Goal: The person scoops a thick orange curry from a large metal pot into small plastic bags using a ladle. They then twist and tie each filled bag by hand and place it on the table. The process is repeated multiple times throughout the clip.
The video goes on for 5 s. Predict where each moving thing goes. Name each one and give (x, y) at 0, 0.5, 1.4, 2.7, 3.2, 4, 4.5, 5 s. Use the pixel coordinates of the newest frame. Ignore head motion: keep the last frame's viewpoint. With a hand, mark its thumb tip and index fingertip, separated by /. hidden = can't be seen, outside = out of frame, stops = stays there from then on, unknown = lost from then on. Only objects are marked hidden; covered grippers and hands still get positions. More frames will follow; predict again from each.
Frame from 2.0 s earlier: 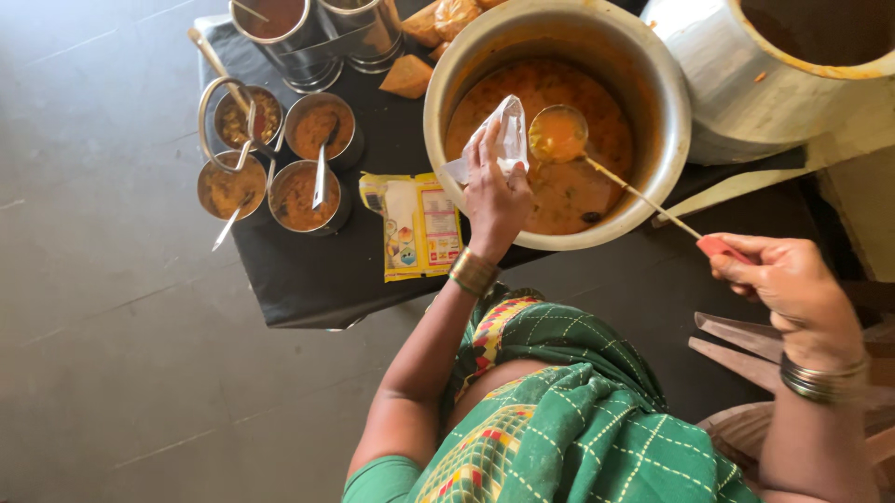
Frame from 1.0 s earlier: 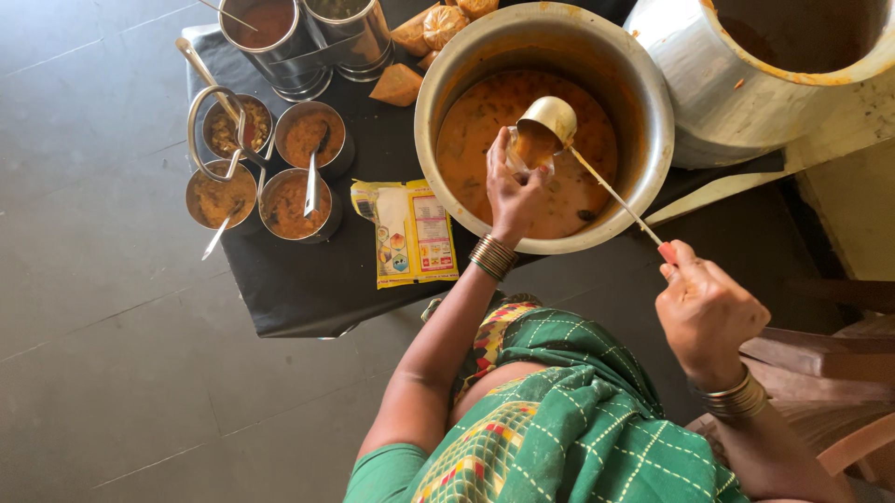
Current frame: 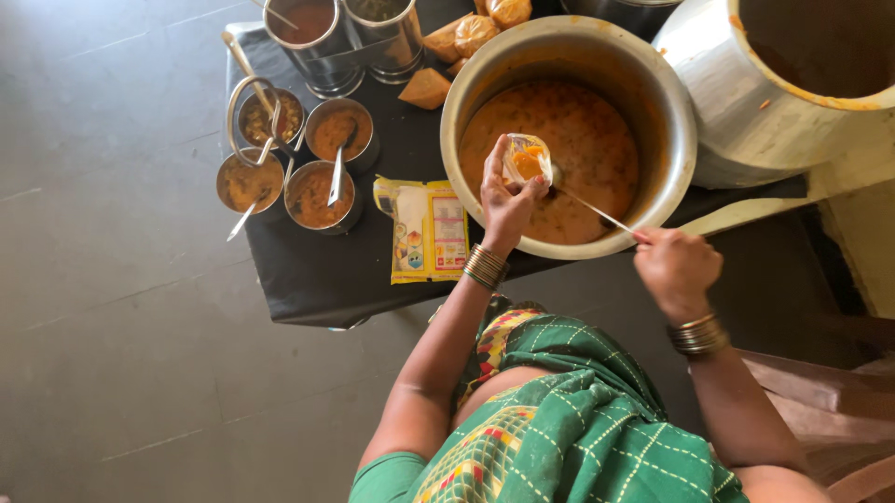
steel ladle with pink handle: (594, 211) (657, 191) (619, 197) hidden (612, 203) stops
small clear plastic bag: (527, 161) (531, 166) (541, 168) (557, 221) (542, 239) (443, 292) (381, 296) (326, 257)
left hand: (540, 178)/(505, 134) (544, 182)/(509, 136) (550, 190)/(521, 138) (512, 208)/(518, 196) (513, 241)/(510, 230) (422, 321)/(419, 306) (339, 290)/(343, 295) (331, 305)/(331, 309)
right hand: (647, 239)/(652, 235) (713, 254)/(725, 240) (646, 232)/(656, 226) (593, 191)/(596, 190) (571, 213)/(571, 212) (477, 277)/(458, 275) (404, 264)/(394, 271) (401, 281)/(387, 285)

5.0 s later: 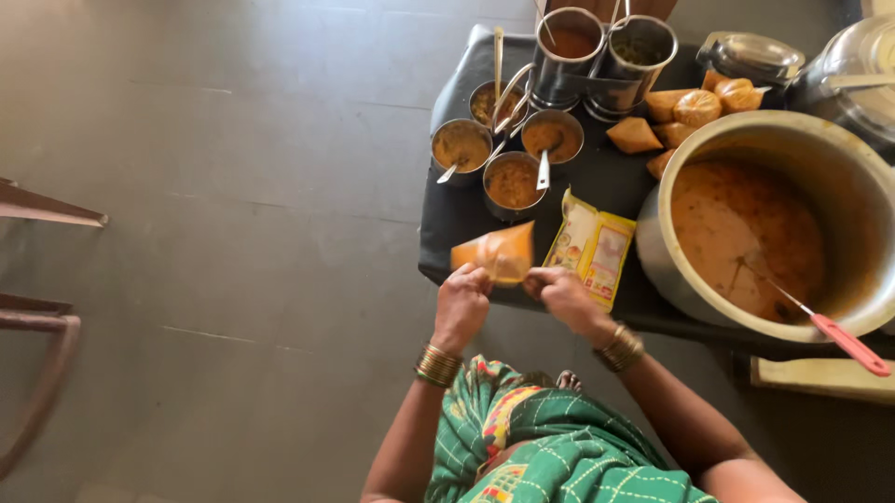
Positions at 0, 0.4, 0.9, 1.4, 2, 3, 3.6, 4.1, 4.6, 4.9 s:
small clear plastic bag: (496, 254) (528, 333) (562, 348) (568, 358) (574, 357) (582, 373) (575, 341) (560, 349) (512, 370) (493, 367)
left hand: (484, 297)/(482, 300) (509, 358)/(515, 355) (542, 350)/(542, 359) (553, 357)/(570, 343) (568, 375)/(571, 377) (581, 366)/(581, 358) (586, 354)/(588, 339) (564, 363)/(563, 347) (513, 358)/(516, 351) (499, 360)/(500, 351)
right hand: (548, 306)/(532, 304) (567, 340)/(555, 335) (589, 346)/(585, 314) (582, 350)/(580, 337) (586, 347)/(583, 339) (596, 354)/(596, 354) (591, 328)/(588, 328) (565, 335)/(557, 332) (520, 382)/(506, 375) (509, 382)/(502, 374)

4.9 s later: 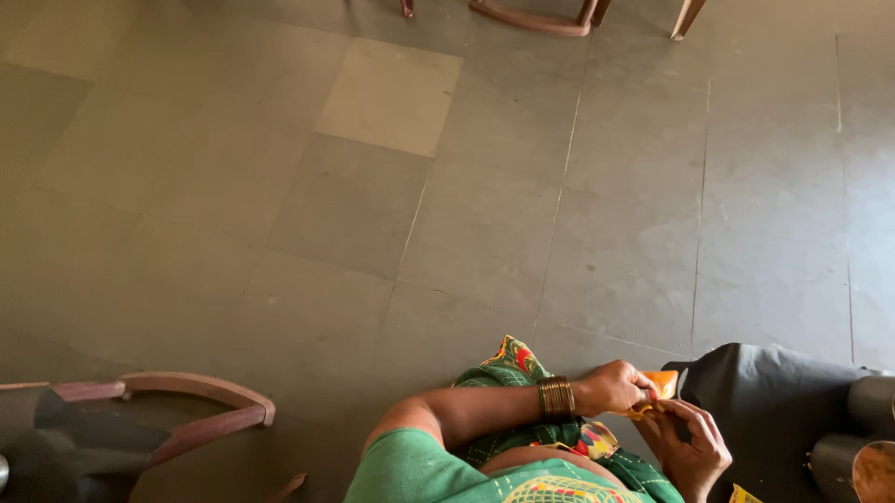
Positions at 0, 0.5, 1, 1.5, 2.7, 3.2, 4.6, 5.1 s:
small clear plastic bag: (654, 390) (670, 405) (682, 412) (696, 423) outside outside outside outside
left hand: (651, 397)/(658, 399) (662, 400)/(669, 401) (655, 426)/(679, 409) (645, 395)/(649, 403) outside outside outside (744, 501)/(756, 502)
right hand: (658, 408)/(670, 401) (672, 413)/(680, 410) (702, 422)/(701, 424) (687, 440)/(690, 437) outside outside outside outside

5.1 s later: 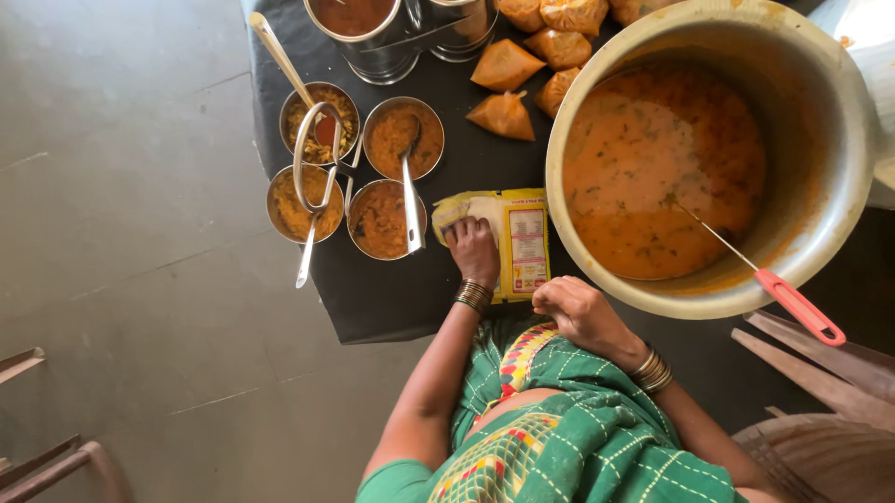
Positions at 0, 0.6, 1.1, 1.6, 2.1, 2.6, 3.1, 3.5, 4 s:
small clear plastic bag: hidden (498, 201) (515, 320) (536, 354) (519, 357) (474, 344) (472, 341) (480, 343) (479, 326)
left hand: (484, 232)/(480, 223) (482, 216)/(477, 212) (528, 338)/(539, 326) (524, 370)/(491, 346) (474, 364)/(470, 365) (476, 360)/(470, 360) (480, 357)/(463, 327) (478, 349)/(467, 335) (464, 357)/(423, 331)
right hand: (540, 307)/(543, 303) (550, 319)/(549, 313) (556, 340)/(546, 297) (553, 331)/(548, 323) (546, 351)/(544, 298) (484, 368)/(473, 341) (496, 340)/(480, 329) (499, 359)/(487, 332) (530, 322)/(531, 289)

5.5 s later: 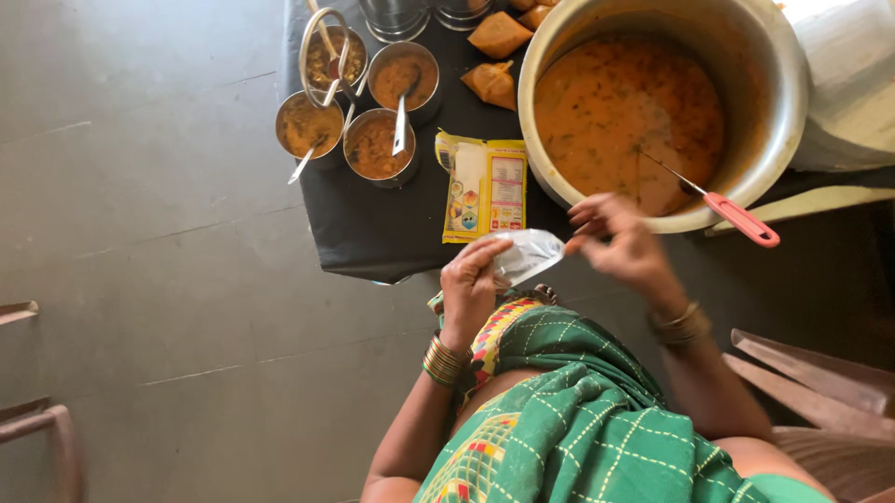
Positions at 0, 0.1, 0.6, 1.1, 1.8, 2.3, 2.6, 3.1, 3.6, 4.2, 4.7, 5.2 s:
steel ladle with pink handle: (698, 189) (698, 189) (669, 165) (695, 155) (671, 178) (773, 167) (768, 156) (741, 147) (741, 142) (712, 163) (746, 155) (739, 154)
small clear plastic bag: (526, 256) (525, 247) (514, 228) (495, 220) (541, 128) (596, 118) (620, 128) (615, 118) (610, 119) (599, 112) (611, 121) (615, 118)
left hand: (490, 257)/(507, 239) (492, 246)/(501, 222) (494, 233)/(493, 215) (478, 226)/(474, 216) (534, 148)/(513, 119) (596, 136)/(573, 100) (619, 140)/(596, 105) (616, 131)/(591, 97) (612, 132)/(584, 95) (603, 127)/(572, 90) (614, 134)/(589, 98) (617, 136)/(591, 95)
right hand: (579, 241)/(578, 214) (631, 210)/(654, 179) (698, 204)/(719, 195) (714, 182)/(716, 189) (719, 222)/(708, 214) (831, 243)/(830, 224) (814, 227)/(825, 211) (815, 232)/(798, 226) (773, 209)/(796, 195) (754, 216)/(764, 209) (801, 236)/(816, 225) (775, 226)/(785, 218)

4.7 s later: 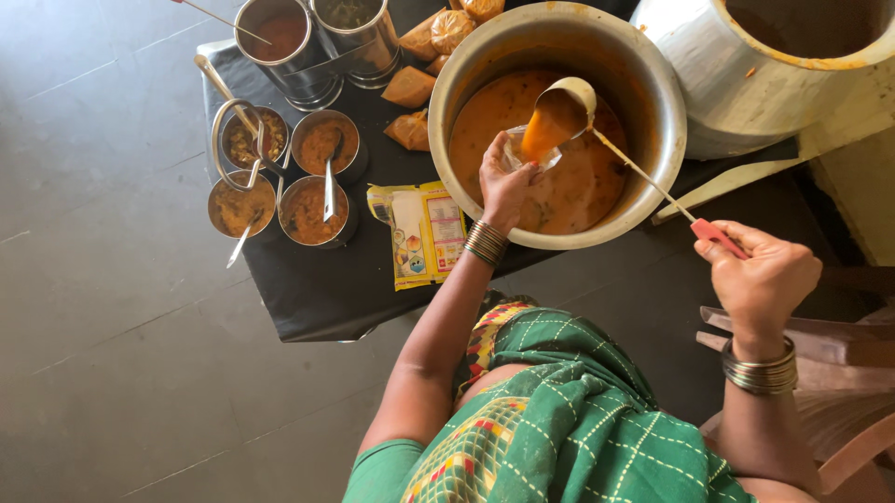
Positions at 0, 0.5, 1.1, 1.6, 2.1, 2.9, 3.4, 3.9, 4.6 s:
steel ladle with pink handle: (640, 172) (643, 165) (617, 181) (590, 197) stops
small clear plastic bag: (530, 149) (532, 148) (536, 203) (498, 261) (449, 294) (439, 307) (416, 295) (411, 284) (351, 233)
left hand: (534, 161)/(507, 131) (536, 164)/(506, 130) (533, 226)/(520, 172) (498, 283)/(481, 229) (413, 299)/(409, 285) (415, 313)/(411, 314) (395, 322)/(393, 310) (370, 293)/(377, 289) (350, 291)/(355, 287)
right hand: (706, 235)/(716, 223) (690, 225)/(698, 215) (575, 186)/(570, 170) (520, 236)/(520, 232) (472, 274)/(480, 277) (456, 268)/(457, 263) (441, 271)/(432, 272) (429, 251)/(431, 253) (414, 243)/(413, 251)

